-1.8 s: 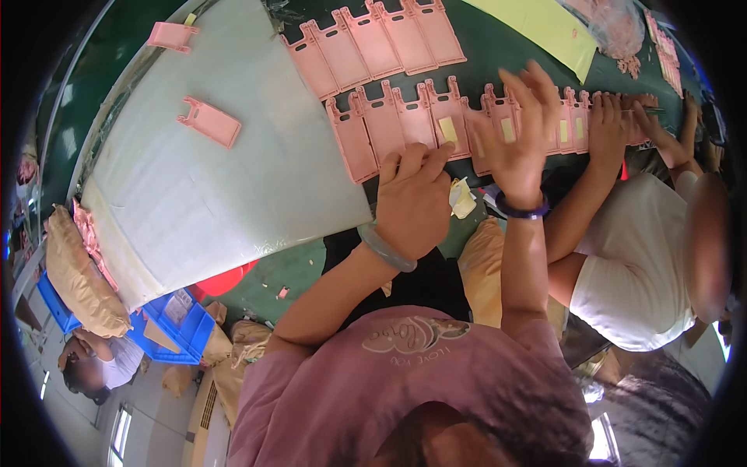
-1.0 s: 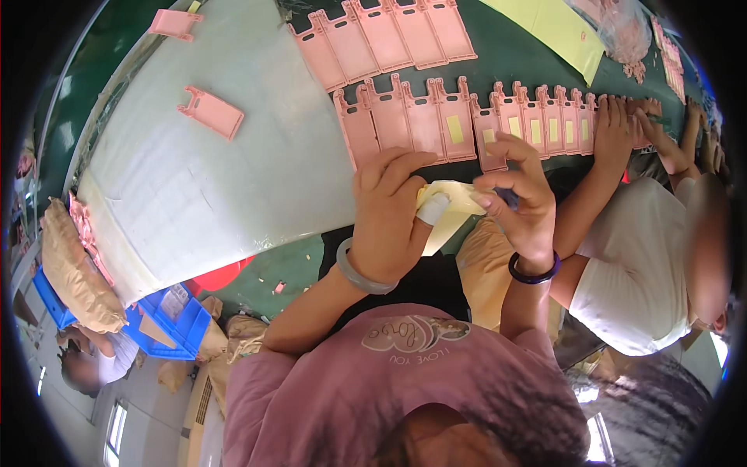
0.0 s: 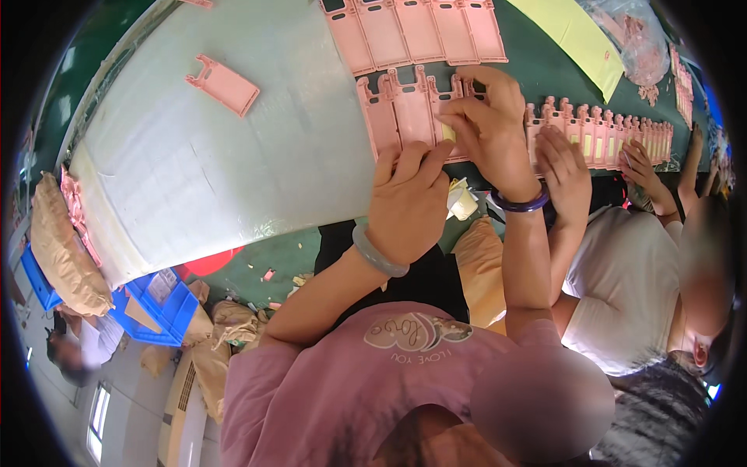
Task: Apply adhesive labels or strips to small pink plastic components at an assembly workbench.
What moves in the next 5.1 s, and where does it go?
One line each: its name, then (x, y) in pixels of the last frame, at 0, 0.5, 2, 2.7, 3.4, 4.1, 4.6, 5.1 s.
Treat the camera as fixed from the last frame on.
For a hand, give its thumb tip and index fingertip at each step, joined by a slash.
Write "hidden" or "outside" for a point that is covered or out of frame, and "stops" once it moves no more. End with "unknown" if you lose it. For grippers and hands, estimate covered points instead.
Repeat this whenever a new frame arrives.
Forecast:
yellow adhesive label sheet: (462, 201) (457, 198) (441, 202) (484, 199) (461, 219) (463, 204) (426, 233) (469, 221)
pink plastic shell: (381, 118) (381, 118) (381, 118) (444, 120) (447, 125) (434, 136) (434, 120) (434, 120)
pink plastic shell: (413, 111) (413, 111) (413, 114) (514, 129) stops
pink plastic shell: (445, 114) (453, 114) (453, 119) (541, 108) (541, 122) stops
pink plastic shell: (472, 91) (480, 101) (476, 93) (563, 113) (565, 126) stops
left hand: (438, 191)/(436, 181) (431, 186)/(431, 177) (410, 190)/(407, 184) (462, 204)/(462, 186) (443, 212)/(440, 197) (439, 203)/(437, 191) (414, 213)/(414, 196) (471, 170)/(484, 156)
right hand: (450, 116)/(456, 110) (463, 96)/(469, 82) (437, 99)/(449, 70) (522, 155)/(518, 132) (498, 163)/(505, 155) (472, 153)/(476, 142) (458, 260)/(472, 248) (512, 43)/(513, 32)

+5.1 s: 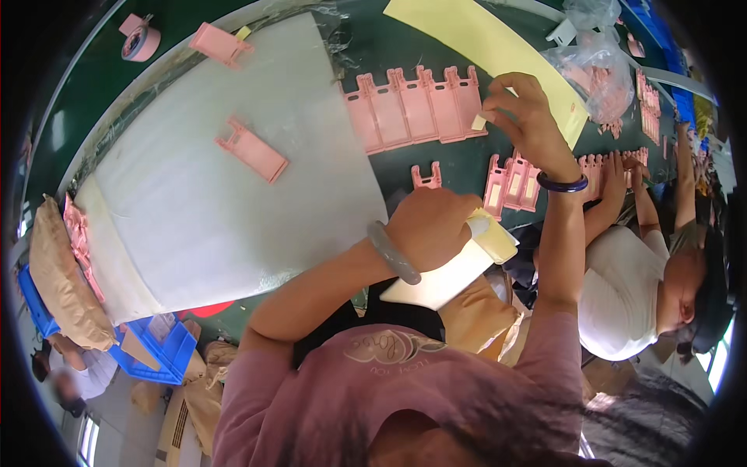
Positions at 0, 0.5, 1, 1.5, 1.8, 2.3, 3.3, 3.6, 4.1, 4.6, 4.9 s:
yellow adhesive label sheet: (458, 266) (466, 201) (451, 221) (430, 236) (421, 235) (421, 236) (444, 205) (423, 211) (418, 217) (420, 215) (403, 223)
pink plastic shell: (445, 107) (445, 107) (445, 107) (445, 107) (445, 107) (445, 107) (445, 107) (445, 107) (443, 138) (448, 110) (448, 110)
left hand: (457, 226)/(467, 213) (451, 161)/(459, 149) (411, 194)/(451, 162) (404, 196)/(393, 144) (405, 193)/(398, 170) (407, 198)/(407, 191) (429, 180)/(419, 170) (398, 191)/(390, 176) (405, 180)/(404, 167) (400, 192)/(397, 178) (379, 202)/(376, 183)
right hand: (491, 113)/(492, 104) (474, 102)/(483, 87) (490, 185)/(475, 164) (451, 207)/(453, 155) (450, 197)/(464, 149) (505, 171)/(510, 164) (472, 171)/(479, 158) (458, 203)/(467, 194) (425, 112)/(426, 104) (444, 179)/(451, 167) (434, 200)/(438, 191)

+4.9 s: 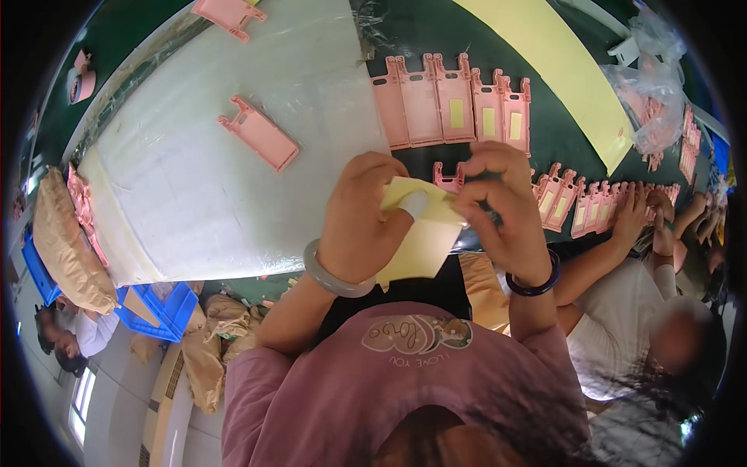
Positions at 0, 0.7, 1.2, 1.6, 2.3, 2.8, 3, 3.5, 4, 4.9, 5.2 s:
yellow adhesive label sheet: (420, 233) (417, 216) (403, 232) (423, 225) (425, 231) (399, 267) (390, 274) (394, 247) (423, 219) (127, 221) (127, 221)
pink plastic shell: (449, 182) (449, 182) (449, 182) (449, 182) (449, 182) (444, 203) (464, 204) (514, 209) hidden hidden hidden
pink plastic shell: (521, 212) (521, 212) (521, 212) (521, 212) (521, 212) (521, 212) (521, 212) (562, 201) hidden hidden hidden
pink plastic shell: (390, 107) (390, 107) (390, 107) (394, 105) (402, 121) (394, 115) (397, 121) (396, 112) (408, 120) stops
pink plastic shell: (421, 103) (420, 110) (435, 115) (435, 115) (435, 115) (435, 115) (435, 115) (435, 115) (458, 89) (484, 106) (484, 106)
pink plastic shell: (455, 102) (448, 88) (459, 94) (459, 94) (459, 94) (459, 94) (459, 94) (459, 94) (487, 81) (514, 107) (514, 107)
pink plastic shell: (487, 110) (487, 110) (487, 110) (487, 110) (487, 110) (487, 110) (487, 110) (487, 110) (519, 99) (541, 130) (541, 130)
pink plastic shell: (516, 117) (516, 117) (516, 117) (516, 117) (516, 117) (516, 117) (516, 117) (516, 117) (544, 120) (560, 139) (560, 139)
left hand: (397, 205)/(398, 184) (406, 188)/(405, 175) (383, 211)/(383, 187) (410, 208)/(408, 189) (412, 206)/(414, 192) (395, 212)/(397, 202) (379, 217)/(382, 204) (405, 186)/(404, 162) (441, 155)/(441, 132) (130, 154)/(119, 140) (86, 121)/(66, 124)
right hand: (458, 215)/(464, 208) (434, 94)/(435, 77) (444, 228)/(459, 217) (427, 114)/(435, 105) (424, 96)/(419, 57) (446, 230)/(449, 200) (454, 216)/(467, 188) (499, 202)/(517, 180) (471, 126)/(479, 93) (384, 154)/(379, 131) (333, 159)/(332, 144)

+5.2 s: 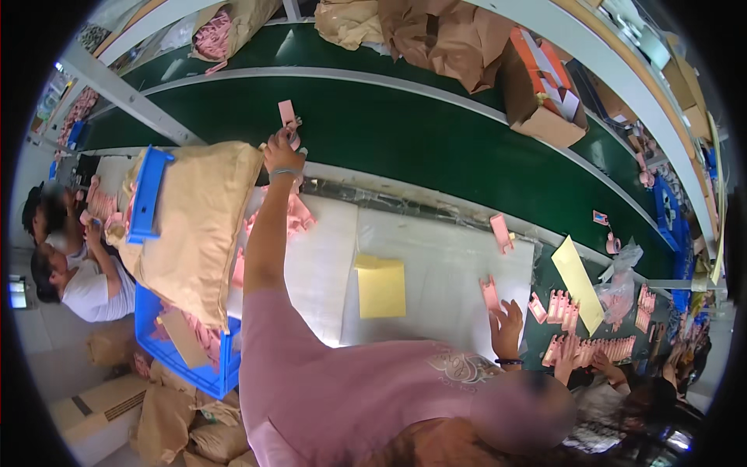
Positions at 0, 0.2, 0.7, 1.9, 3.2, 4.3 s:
pink handheld fan assembly: (289, 126) (289, 119) (433, 239) (462, 324) (471, 300) (478, 315)
left hand: (302, 154)/(284, 131) (302, 141)/(286, 125) (426, 248)/(425, 225) (454, 329)/(469, 312) (474, 305)/(475, 288) (475, 306)/(483, 296)
right hand: (492, 318)/(495, 311) (487, 304)/(487, 298) (468, 241)/(447, 245) (490, 338)/(485, 336) (478, 326)/(481, 320) (490, 326)/(497, 323)

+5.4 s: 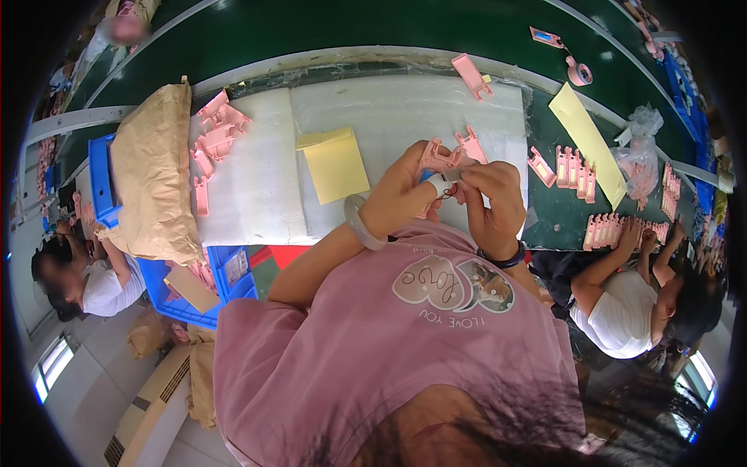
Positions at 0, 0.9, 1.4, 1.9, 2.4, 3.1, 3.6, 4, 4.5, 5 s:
pink handheld fan assembly: (441, 169) (446, 171) (447, 172) (448, 173) (431, 183) (419, 138) (406, 93) (393, 45) (354, 28) (362, 53)
pink handheld fan assembly: (566, 58) (566, 58) (566, 58) (566, 58) (566, 58) (566, 58) (566, 58) (566, 58) outside outside
left hand: (432, 185)/(451, 156) (431, 194)/(454, 163) (428, 196)/(454, 167) (441, 189)/(457, 161) (421, 189)/(436, 172) (416, 139)/(425, 132) (400, 91)/(400, 85) (390, 38)/(387, 39) (342, 13)/(341, 16) (353, 75)/(356, 61)
right hand: (460, 181)/(466, 175) (455, 183)/(461, 176) (454, 181)/(459, 174) (454, 186)/(457, 179) (433, 197)/(437, 192) (427, 158)/(430, 136) (444, 139)/(440, 126) (480, 107)/(476, 92) (486, 36)/(494, 24) (481, 33)/(487, 35)

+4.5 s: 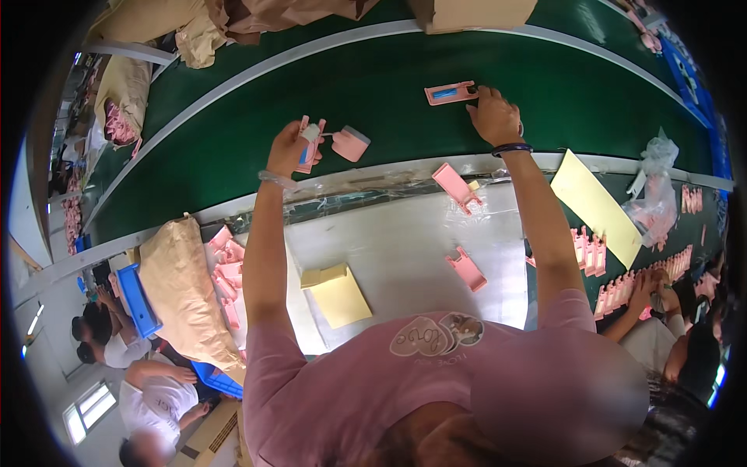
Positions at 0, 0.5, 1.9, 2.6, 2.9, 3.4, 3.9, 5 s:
pink handheld fan assembly: (329, 144) (344, 174) (366, 171) (366, 171) (364, 170) (316, 171) stops
pink handheld fan assembly: (470, 96) (457, 96) (446, 249) (442, 244) (444, 243) (430, 258) (415, 315) (389, 380)
left hand: (312, 129)/(314, 129) (340, 199)/(339, 183) (347, 202)/(346, 195) (354, 199)/(346, 196) (347, 195)/(344, 189) (387, 237)/(393, 187) (412, 310)/(418, 288) (398, 345)/(425, 309)
right hand: (473, 108)/(480, 90) (468, 105)/(475, 104) (470, 228)/(469, 220) (465, 226)/(465, 219) (465, 226)/(466, 219) (454, 239)/(451, 231) (454, 292)/(450, 283) (435, 335)/(430, 339)

